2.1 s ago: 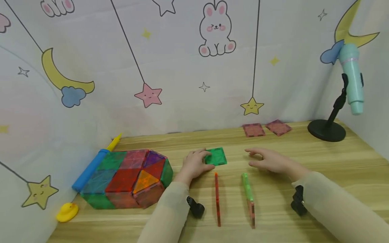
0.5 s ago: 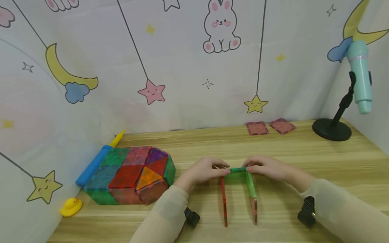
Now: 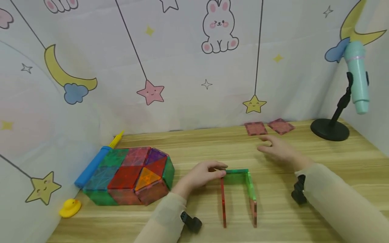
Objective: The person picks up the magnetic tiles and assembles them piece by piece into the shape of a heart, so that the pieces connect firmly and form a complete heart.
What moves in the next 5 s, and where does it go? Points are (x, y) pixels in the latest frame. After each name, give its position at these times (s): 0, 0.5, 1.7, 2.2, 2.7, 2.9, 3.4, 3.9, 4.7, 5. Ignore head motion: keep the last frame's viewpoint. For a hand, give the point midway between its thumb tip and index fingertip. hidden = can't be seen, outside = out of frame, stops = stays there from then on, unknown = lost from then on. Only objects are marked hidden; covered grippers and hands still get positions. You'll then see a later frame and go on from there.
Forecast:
green square magnetic tile: (236, 175) (235, 175) (235, 172) (235, 172) (235, 172) (235, 172) (235, 172) (235, 171) (235, 170) (229, 167)
pink square magnetic tile: (255, 128) (256, 130) (237, 185) (237, 185) (237, 185) (237, 185) (237, 185) (238, 183) (239, 181) (237, 179)
pink square magnetic tile: (281, 126) (281, 126) (281, 126) (281, 126) (270, 147) (265, 156) (259, 163) (236, 185) (243, 211) (251, 205)
left hand: (223, 169) (221, 170) (222, 172) (222, 173) (222, 172) (222, 174) (224, 164) (226, 175) (230, 200) (227, 192)
right hand: (252, 144) (253, 142) (239, 170) (271, 137) unknown

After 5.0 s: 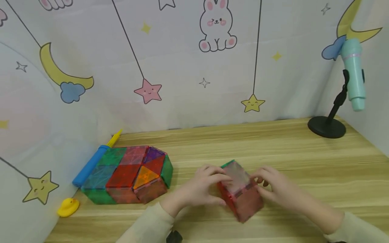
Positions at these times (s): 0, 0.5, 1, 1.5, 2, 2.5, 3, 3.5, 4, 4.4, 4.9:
green square magnetic tile: (227, 165) (211, 177) (210, 181) (209, 183) (210, 182) hidden hidden hidden hidden hidden hidden
pink square magnetic tile: (248, 203) (252, 190) (253, 190) (253, 191) (254, 185) hidden hidden hidden hidden hidden hidden
red and orange trapezoid tile panel: (227, 196) (231, 197) (232, 200) (231, 201) (231, 197) (232, 179) (231, 176) (229, 175) (229, 175) (229, 175) (228, 181)
green and pink trapezoid tile panel: hidden hidden hidden hidden hidden hidden (233, 194) (227, 191) (227, 191) (227, 190) (223, 195)
large multicolored magnetic tile assembly: (128, 174) (128, 174) (128, 174) (128, 174) (128, 174) (128, 174) (128, 174) (128, 174) (129, 175) (131, 174) (152, 167)
left hand: (225, 190) (217, 181) (218, 184) (218, 186) (217, 178) (216, 175) (216, 170) (201, 167) (122, 164) (120, 165) (139, 160)
right hand: (246, 184) (239, 179) (236, 184) (236, 186) (236, 177) (236, 168) (236, 170) (238, 172) (240, 173) (240, 174) (235, 181)

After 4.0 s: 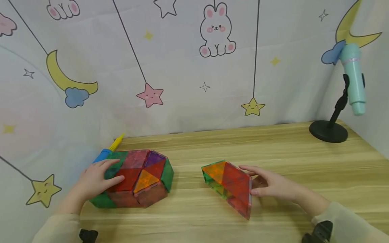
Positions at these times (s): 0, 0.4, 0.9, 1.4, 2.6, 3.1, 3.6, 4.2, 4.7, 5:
red and orange trapezoid tile panel: (230, 179) (230, 179) (228, 185) (229, 188) (230, 197) (233, 190) (232, 185) (241, 182) (246, 175) (248, 170)
green and pink trapezoid tile panel: (227, 194) (227, 194) (223, 199) (222, 201) hidden hidden hidden hidden hidden hidden
large multicolored magnetic tile assembly: (130, 178) (132, 177) (153, 170) (164, 173) (179, 177) (186, 177) (193, 177) (198, 178) (205, 179) (209, 182)
left hand: (124, 167) (122, 168) (140, 163) (147, 165) (153, 167) (157, 177) (167, 180) (173, 176) (176, 174) (180, 179)
right hand: (240, 176) (240, 178) (234, 185) (232, 195) (233, 197) (236, 191) (237, 187) (244, 182) (250, 177) (249, 171)

